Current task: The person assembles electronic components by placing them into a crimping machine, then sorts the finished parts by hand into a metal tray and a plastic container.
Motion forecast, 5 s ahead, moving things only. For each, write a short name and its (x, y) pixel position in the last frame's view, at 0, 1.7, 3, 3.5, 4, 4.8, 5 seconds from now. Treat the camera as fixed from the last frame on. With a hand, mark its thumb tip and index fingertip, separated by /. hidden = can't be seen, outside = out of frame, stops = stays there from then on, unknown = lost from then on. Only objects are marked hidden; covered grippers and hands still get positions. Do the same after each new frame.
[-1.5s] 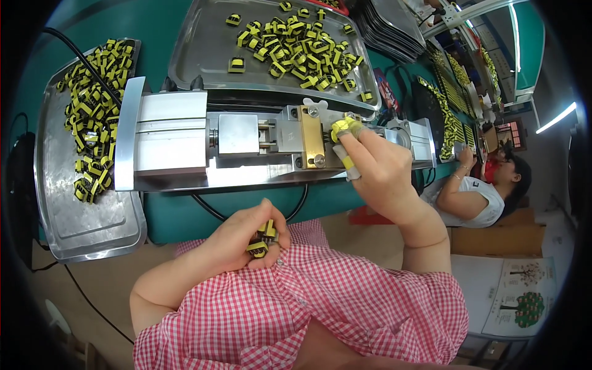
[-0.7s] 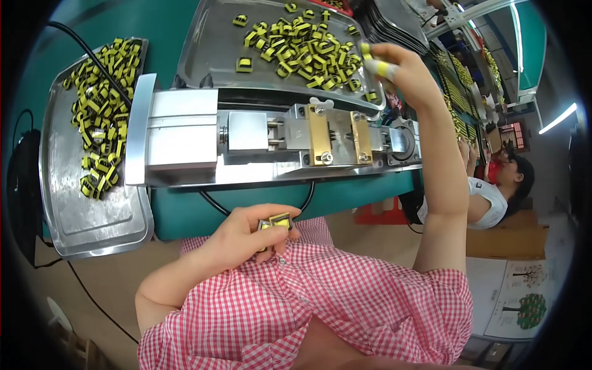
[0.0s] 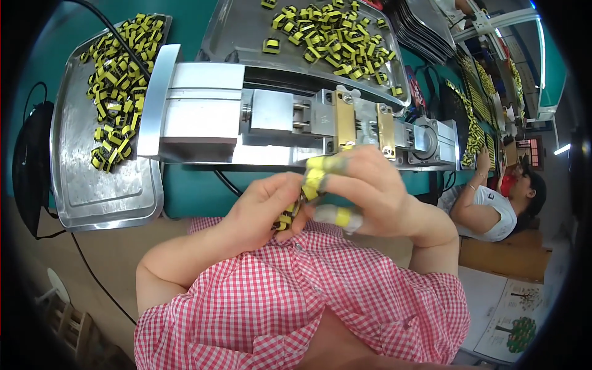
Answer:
yellow and black transformer: (310, 191) (379, 129) (373, 124) (435, 119) (358, 212) hidden hidden
yellow and black transformer: hidden hidden (305, 203) (307, 201) (322, 207) (371, 128) (369, 127)
yellow and black transformer: (283, 221) (281, 228) (282, 208) (276, 204) (286, 205) (300, 207) (310, 208)
left hand: (292, 175)/(313, 196) (301, 200)/(310, 212) (302, 217)/(313, 197) (298, 214)/(308, 187) (311, 217)/(313, 197) (301, 212)/(312, 201) (305, 213)/(318, 194)
right hand: (325, 215)/(328, 182) (397, 147)/(387, 121) (376, 141)/(380, 116) (445, 121)/(428, 98) (330, 226)/(331, 191) (378, 141)/(382, 123) (376, 140)/(383, 125)

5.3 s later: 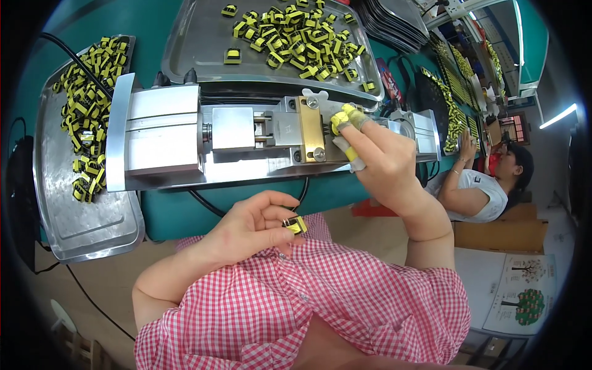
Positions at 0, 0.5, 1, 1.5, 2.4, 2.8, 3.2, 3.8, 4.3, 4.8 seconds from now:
yellow and black transformer: (337, 127) (349, 123) hidden hidden hidden hidden hidden hidden hidden hidden
yellow and black transformer: (295, 226) (285, 218) (284, 225) (299, 231) (342, 129) (339, 126) (342, 127) (352, 127) (362, 34) hidden
left hand: (289, 232)/(298, 206) (280, 231)/(284, 204) (277, 239)/(283, 214) (281, 242)/(296, 236) (261, 221)/(258, 208) (238, 220)/(235, 215) (234, 218)/(231, 213) (232, 219)/(230, 214) (232, 217)/(230, 212) (232, 221)/(228, 217)
right hand: (345, 144)/(347, 127) (354, 133)/(355, 107) (373, 29)/(372, 18) (322, 253)/(299, 212) (355, 141)/(356, 123) (346, 143)/(351, 131) (345, 144)/(349, 115) (354, 145)/(354, 116) (364, 45)/(370, 24) (364, 169)/(360, 150)

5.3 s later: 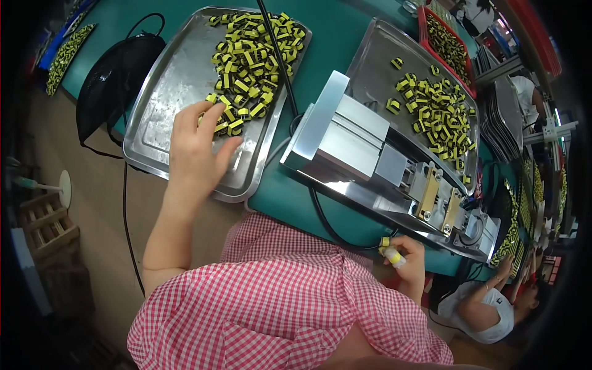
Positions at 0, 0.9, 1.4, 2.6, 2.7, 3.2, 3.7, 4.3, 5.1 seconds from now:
handful of yellow and black transformers: (220, 116) (214, 132) (206, 134) (182, 112) (186, 119) (311, 231) (354, 245) (343, 254) (352, 252)
yellow and black transformer: hidden hidden hidden hidden hidden hidden (366, 250) (449, 208) (441, 201)
left hand: (235, 140)/(223, 110) (224, 147)/(216, 115) (220, 143)/(211, 118) (164, 96)/(183, 86) (171, 105)/(185, 92) (294, 230)/(320, 198) (358, 239)/(375, 224) (356, 251)/(371, 247) (364, 255)/(371, 247)

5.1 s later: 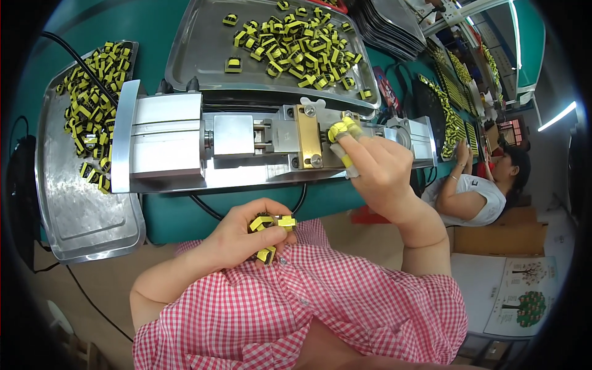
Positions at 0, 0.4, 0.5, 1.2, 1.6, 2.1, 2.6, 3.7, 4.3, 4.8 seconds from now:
handful of yellow and black transformers: (266, 236) (254, 220) (253, 221) (264, 240) (260, 230) (260, 233) (260, 232) (259, 216) (255, 214) (262, 231)
yellow and black transformer: (336, 133) (342, 130) (340, 130) (330, 222) (332, 224) hidden hidden hidden hidden hidden
yellow and black transformer: (286, 222) (281, 214) (281, 215) (295, 233) (296, 228) (353, 137) (351, 136) (344, 132) (353, 174) hidden
yellow and black transformer: hidden hidden hidden hidden hidden hidden (275, 225) (278, 214) (283, 208) (322, 187)
left hand: (281, 232)/(287, 218) (282, 234)/(273, 208) (282, 235)/(273, 207) (288, 247)/(295, 220) (285, 243)/(278, 213) (265, 215)/(275, 212) (263, 211)/(278, 212) (274, 227)/(280, 209) (271, 218)/(279, 205) (275, 217)/(284, 205)
right hand: (342, 152)/(346, 140) (339, 143)/(342, 116) (344, 140)/(348, 113) (304, 247)/(298, 211) (308, 246)/(301, 213) (361, 149)/(358, 123) (374, 151)/(358, 126) (343, 148)/(347, 121) (356, 194)/(355, 167) (327, 206)/(328, 174)

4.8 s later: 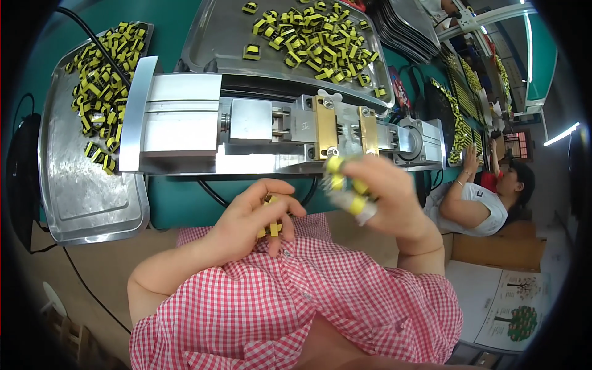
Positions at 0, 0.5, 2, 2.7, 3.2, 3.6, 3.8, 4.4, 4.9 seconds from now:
handful of yellow and black transformers: (270, 222) (269, 225) (272, 218) (263, 207) (262, 213) (270, 227) (274, 234) (263, 228) (273, 212)
yellow and black transformer: (335, 181) (362, 131) hidden hidden hidden hidden hidden hidden hidden
yellow and black transformer: hidden hidden (277, 210) (289, 197) (290, 204) (292, 217) (298, 217) (365, 131) (356, 130)
left hand: (284, 209)/(294, 198) (276, 202)/(289, 207) (274, 215)/(288, 205) (282, 210)/(290, 189) (282, 213)/(288, 197) (283, 212)/(283, 224) (285, 211)/(285, 227) (275, 211)/(286, 200) (278, 219)/(291, 197)
right hand: (338, 201)/(342, 169) (369, 144)/(371, 121) (388, 42)/(383, 32) (347, 204)/(360, 165) (302, 219)/(306, 195) (302, 225)/(304, 201) (305, 228)/(309, 201) (387, 146)/(379, 120) (365, 145)/(368, 129)

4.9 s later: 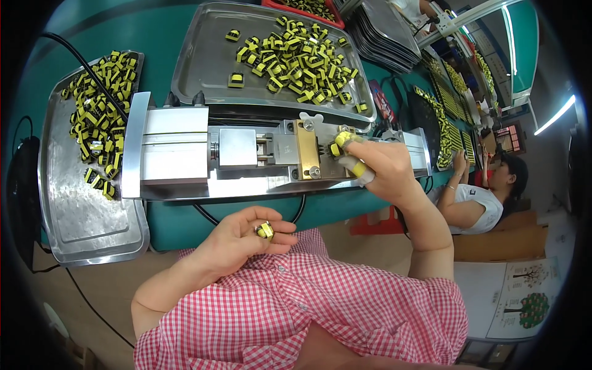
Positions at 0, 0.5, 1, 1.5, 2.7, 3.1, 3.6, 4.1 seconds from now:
handful of yellow and black transformers: (265, 231) (253, 236) (242, 237) (240, 234) hidden hidden (264, 249) (280, 233)
yellow and black transformer: hidden (278, 230) (271, 229) (267, 228) (347, 146) (343, 148) (335, 149) (332, 146)
left hand: (269, 238)/(280, 216) (279, 245)/(282, 223) (269, 244)/(268, 224) (263, 238)/(265, 225) (276, 231)/(283, 236) (272, 229)/(278, 235) (279, 232)/(285, 230) (284, 242)/(291, 222)
right hand: (346, 161)/(347, 146) (343, 166)/(343, 146) (327, 163)/(334, 138) (335, 157)/(340, 133) (352, 158)/(356, 134) (350, 161)/(350, 137) (343, 161)/(347, 149) (343, 166)/(341, 153)

